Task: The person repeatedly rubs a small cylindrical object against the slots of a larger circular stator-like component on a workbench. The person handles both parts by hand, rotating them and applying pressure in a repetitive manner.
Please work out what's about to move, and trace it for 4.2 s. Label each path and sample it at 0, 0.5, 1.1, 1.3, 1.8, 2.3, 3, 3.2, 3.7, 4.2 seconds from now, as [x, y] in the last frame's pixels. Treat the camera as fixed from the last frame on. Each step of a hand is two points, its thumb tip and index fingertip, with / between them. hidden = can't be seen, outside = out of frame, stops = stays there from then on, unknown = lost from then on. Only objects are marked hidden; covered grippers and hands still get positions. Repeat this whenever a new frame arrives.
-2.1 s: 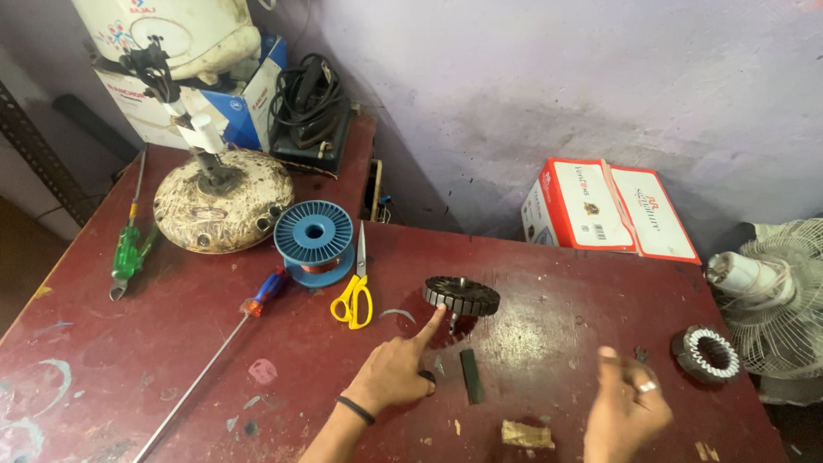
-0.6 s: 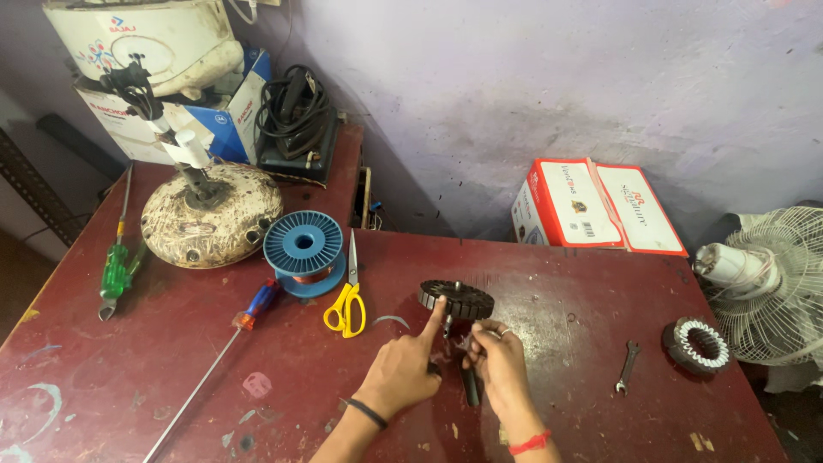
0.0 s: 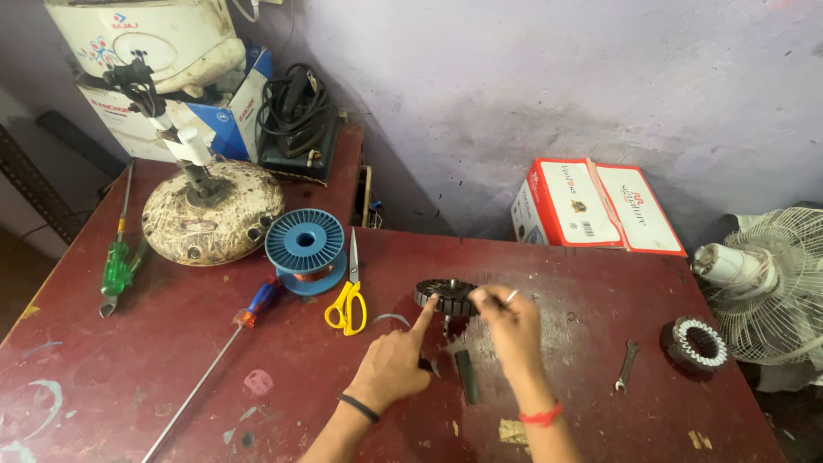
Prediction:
right hand: [475, 296]/[469, 296] [469, 322]/[470, 334] [461, 326]/[465, 328] [444, 320]/[446, 326] [455, 361]/[460, 381] [527, 322]/[524, 340] [474, 328]/[487, 325] [434, 336]/[439, 339] [502, 301]/[485, 318] [476, 279]/[459, 295]

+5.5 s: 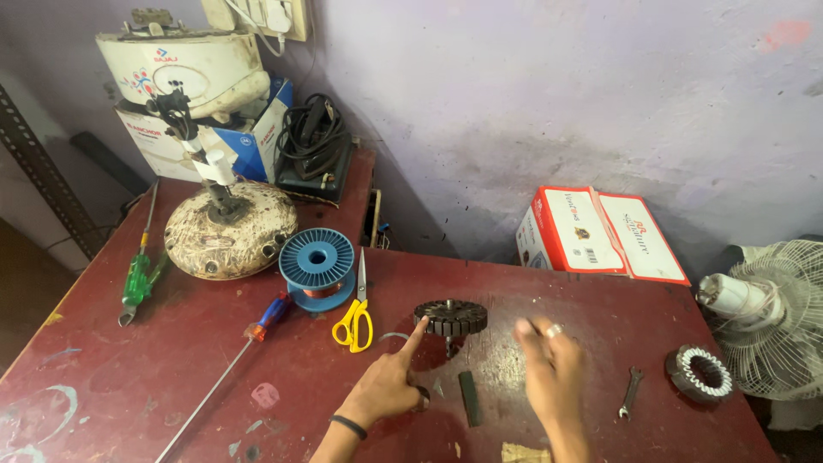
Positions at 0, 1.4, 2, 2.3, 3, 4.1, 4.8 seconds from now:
small dark ball of wound wire: [422, 394] [449, 344] [462, 349] [453, 336] [467, 350] [457, 355] [436, 362]
left hand: [414, 396]/[422, 315] [444, 357]/[447, 328] [456, 356]/[459, 330] [450, 349]/[448, 318] [458, 363]/[463, 330] [452, 367]/[459, 339] [432, 375]/[432, 349]
right hand: [526, 332]/[521, 337] [471, 391]/[471, 380] [493, 321]/[490, 315] [459, 376]/[453, 368] [487, 316]/[482, 308] [488, 330]/[486, 327] [419, 424]/[423, 421]

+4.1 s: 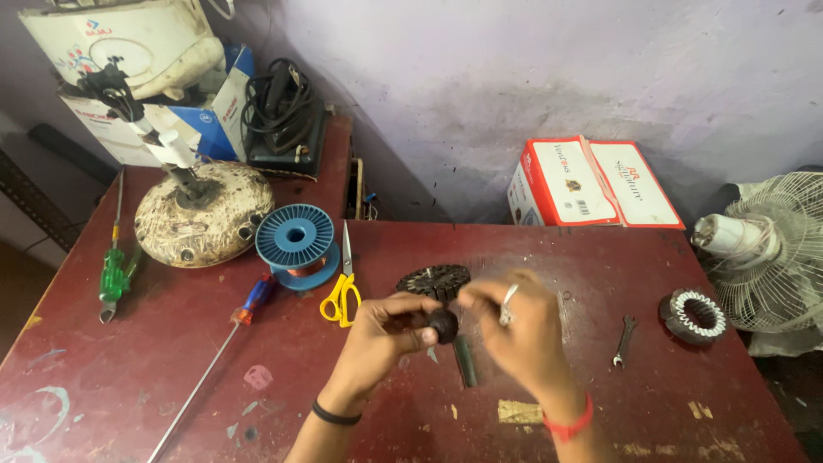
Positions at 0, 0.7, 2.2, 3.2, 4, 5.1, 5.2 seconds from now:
small dark ball of wound wire: [441, 325] [422, 334] [378, 341] [392, 399] [310, 281] [300, 293] [327, 274]
left hand: [436, 338]/[441, 309] [418, 347]/[417, 322] [368, 356]/[377, 321] [379, 412]/[400, 382] [286, 294]/[302, 261] [269, 304]/[295, 272] [303, 280]/[324, 256]
right hand: [469, 297]/[467, 295] [407, 397]/[411, 393] [417, 288]/[415, 283] [425, 327]/[430, 324] [440, 306]/[444, 302] [442, 294]/[442, 291] [443, 304]/[444, 303]

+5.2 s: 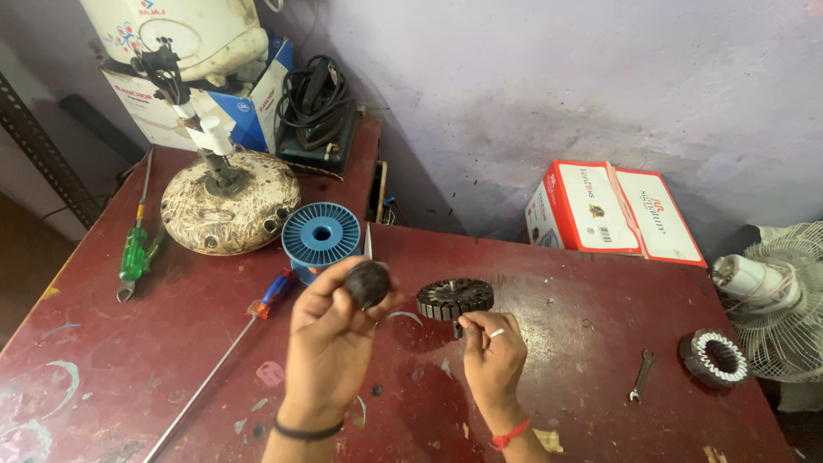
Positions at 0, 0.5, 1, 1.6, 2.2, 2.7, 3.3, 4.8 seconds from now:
black slotted stator with shaft: [454, 298] [453, 300] [450, 301] [454, 300] [449, 301] [467, 299] [466, 300] [473, 300]
small dark ball of wound wire: [366, 284] [386, 292] [373, 289] [371, 289] [408, 318] [435, 350] [432, 351] [485, 356]
left hand: [343, 288]/[364, 266] [373, 292]/[385, 283] [361, 292]/[372, 282] [361, 290]/[371, 280] [407, 324]/[401, 290] [435, 355]/[443, 293] [430, 357]/[440, 298] [477, 371]/[488, 338]
right hand: [466, 321]/[467, 319] [448, 342]/[449, 340] [474, 295]/[465, 301] [457, 342]/[454, 347] [466, 295]/[459, 294] [508, 332]/[498, 338] [533, 308]/[524, 326] [496, 321]/[496, 315]

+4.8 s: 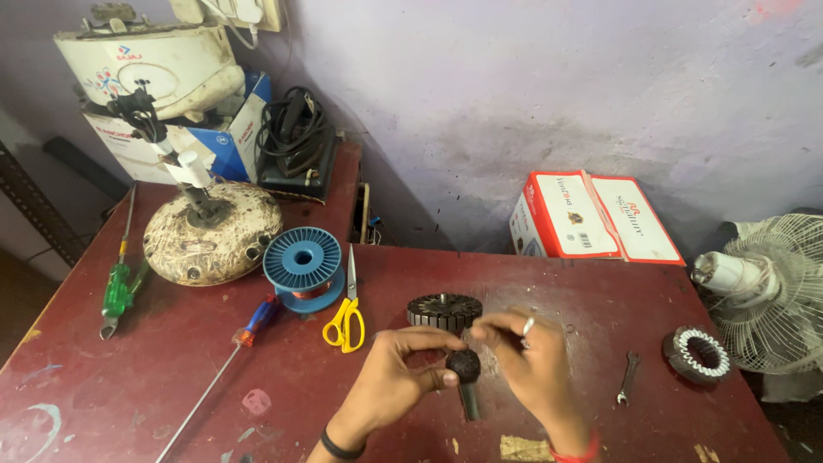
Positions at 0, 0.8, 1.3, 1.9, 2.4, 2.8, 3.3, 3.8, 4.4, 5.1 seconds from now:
black slotted stator with shaft: [445, 311] [445, 311] [445, 311] [445, 311] [445, 311] [457, 310] [462, 310] [450, 314] [454, 313] [457, 307]
small dark ball of wound wire: [463, 367] [449, 361] [409, 313] [380, 312] [372, 305] [440, 277] [448, 269] [431, 277] [430, 269] [433, 261]
left hand: [455, 382]/[465, 348] [439, 377]/[448, 345] [400, 324]/[400, 293] [360, 321]/[372, 291] [351, 321]/[360, 288] [441, 281]/[439, 264] [452, 269]/[448, 255] [434, 276]/[432, 264] [434, 269]/[429, 257] [436, 260]/[431, 250]
right hand: [473, 331]/[473, 325] [469, 358]/[472, 356] [418, 380]/[423, 374] [442, 320]/[445, 313] [476, 309]/[473, 304] [492, 317]/[493, 319] [481, 319]/[480, 321] [484, 347]/[492, 341] [493, 361]/[489, 359] [542, 320]/[528, 319]

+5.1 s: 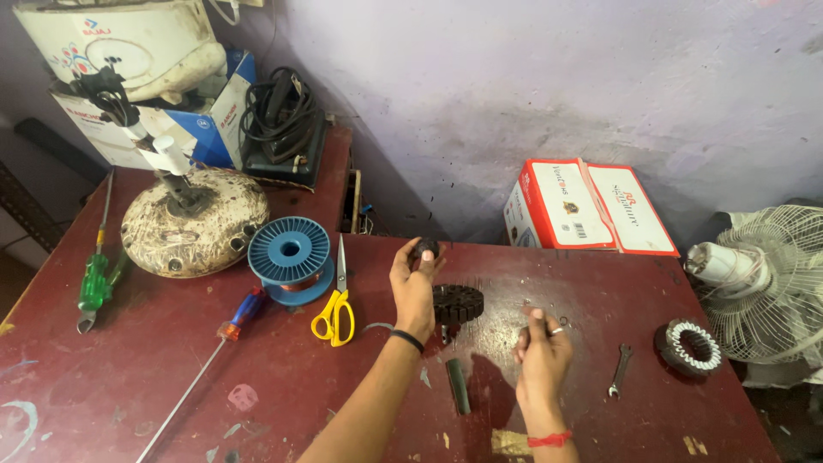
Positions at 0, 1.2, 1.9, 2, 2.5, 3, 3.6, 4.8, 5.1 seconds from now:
small dark ball of wound wire: [426, 251] [423, 342] [420, 348] stops
left hand: [429, 250]/[423, 239] [428, 347]/[419, 302] [423, 359]/[433, 306] [423, 360]/[432, 305] [421, 362]/[431, 305] [423, 364]/[434, 303] [425, 363]/[436, 305] [424, 362]/[438, 302] [424, 360]/[441, 300]
right hand: [536, 312]/[522, 312] [451, 334]/[457, 334] [476, 310]/[470, 307] [492, 311]/[487, 310] [497, 322]/[495, 322] [465, 311]/[455, 313] [506, 309]/[500, 315] [468, 299]/[469, 301] [490, 337]/[490, 341]

